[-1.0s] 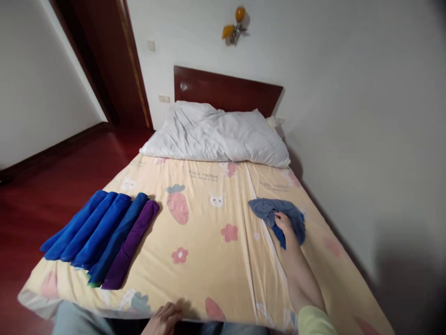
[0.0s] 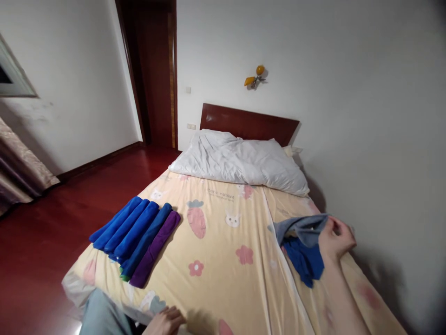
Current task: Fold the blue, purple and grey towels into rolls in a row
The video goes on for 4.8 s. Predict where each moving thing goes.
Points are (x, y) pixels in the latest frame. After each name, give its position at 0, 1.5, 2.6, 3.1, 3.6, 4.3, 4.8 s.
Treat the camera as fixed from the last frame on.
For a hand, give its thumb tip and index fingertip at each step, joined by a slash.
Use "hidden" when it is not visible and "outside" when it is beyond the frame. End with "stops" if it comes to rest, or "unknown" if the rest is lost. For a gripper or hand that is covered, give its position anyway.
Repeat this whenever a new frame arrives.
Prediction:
grey towel: (305, 229) (185, 315) outside outside (221, 332) (224, 329) outside
right hand: (329, 219)/(326, 218) (248, 304)/(247, 294) outside outside outside outside outside

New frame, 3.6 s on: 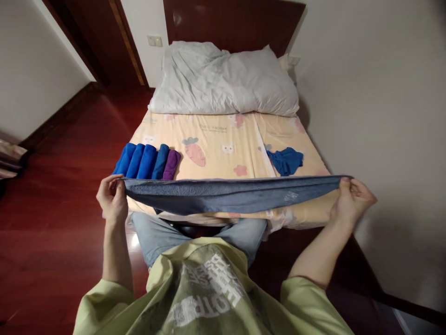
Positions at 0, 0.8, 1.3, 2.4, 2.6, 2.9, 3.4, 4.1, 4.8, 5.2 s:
grey towel: (234, 195) (238, 191) (248, 199) (227, 182) stops
left hand: (123, 179)/(121, 177) (125, 176)/(126, 177) (154, 167)/(153, 168) (185, 152)/(182, 151) (194, 159)/(191, 153) (220, 172)/(219, 164) (208, 166)/(206, 159) (206, 165)/(202, 158) (216, 185)/(214, 176) (197, 181)/(192, 173)
right hand: (342, 178)/(345, 181) (370, 185)/(367, 195) (353, 180)/(353, 184) unknown

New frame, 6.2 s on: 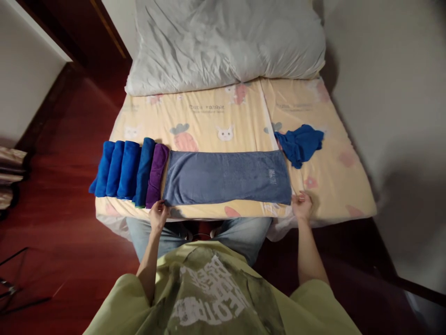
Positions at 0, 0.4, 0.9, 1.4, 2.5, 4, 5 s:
left hand: (165, 205)/(166, 201) (167, 203)/(165, 199) (164, 204)/(165, 201) (192, 205)/(195, 201) (194, 188)/(194, 177) (190, 160)/(187, 151) (179, 184)/(177, 174)
right hand: (295, 194)/(297, 193) (284, 192)/(288, 195) (291, 197)/(293, 201) (250, 200)/(246, 197) (236, 192)/(235, 181) (263, 156)/(266, 150) (277, 188)/(281, 179)

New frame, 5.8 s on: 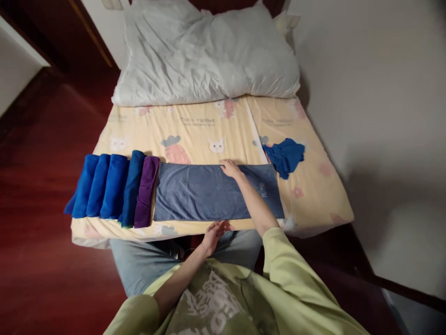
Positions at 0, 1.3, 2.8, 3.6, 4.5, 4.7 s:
grey towel: (217, 192) (206, 194) (207, 205) (209, 129) (203, 195) (202, 195)
left hand: (222, 222)/(223, 223) (157, 202)/(153, 199) (85, 178)/(87, 162) (142, 128)/(140, 115) (171, 224)/(170, 223) (170, 225)/(170, 224)
right hand: (222, 167)/(219, 162) (243, 146)/(241, 142) (313, 189)/(313, 167) (267, 139)/(270, 131) (232, 220)/(234, 220) (234, 222)/(234, 220)

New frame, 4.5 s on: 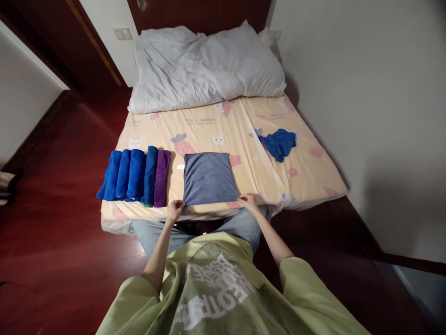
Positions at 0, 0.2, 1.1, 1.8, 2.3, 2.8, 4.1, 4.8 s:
left hand: (184, 203)/(183, 204) (183, 204)/(183, 204) (182, 179)/(183, 177) (185, 171)/(187, 162) (183, 160)/(183, 157) (205, 173)/(201, 164) (207, 180)/(205, 172) (199, 195)/(196, 185)
right hand: (236, 197)/(238, 198) (239, 198)/(239, 198) (225, 189)/(226, 181) (223, 191)/(224, 182) (224, 190)/(224, 181) (224, 190)/(224, 181) (206, 180)/(206, 171) (217, 192)/(219, 182)

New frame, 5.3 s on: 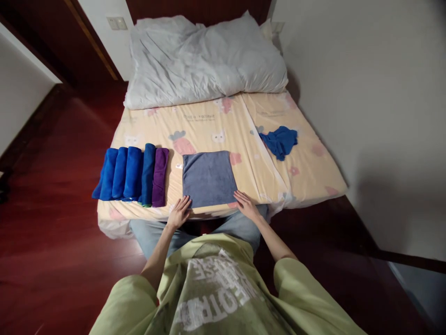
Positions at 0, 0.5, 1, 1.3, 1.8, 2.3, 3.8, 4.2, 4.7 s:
left hand: (190, 210)/(193, 200) (185, 206)/(191, 199) (184, 213)/(192, 208) (184, 212)/(190, 208) (185, 199)/(186, 200) (185, 198)/(185, 200) (184, 205)/(188, 200) (189, 206)/(189, 196) (184, 208)/(188, 203)
right hand: (238, 203)/(231, 195) (238, 200)/(231, 193) (242, 207)/(234, 203) (242, 207)/(235, 202) (239, 194)/(240, 199) (238, 192)/(238, 195) (239, 198)/(235, 195) (236, 202)/(233, 194) (240, 206)/(234, 201)

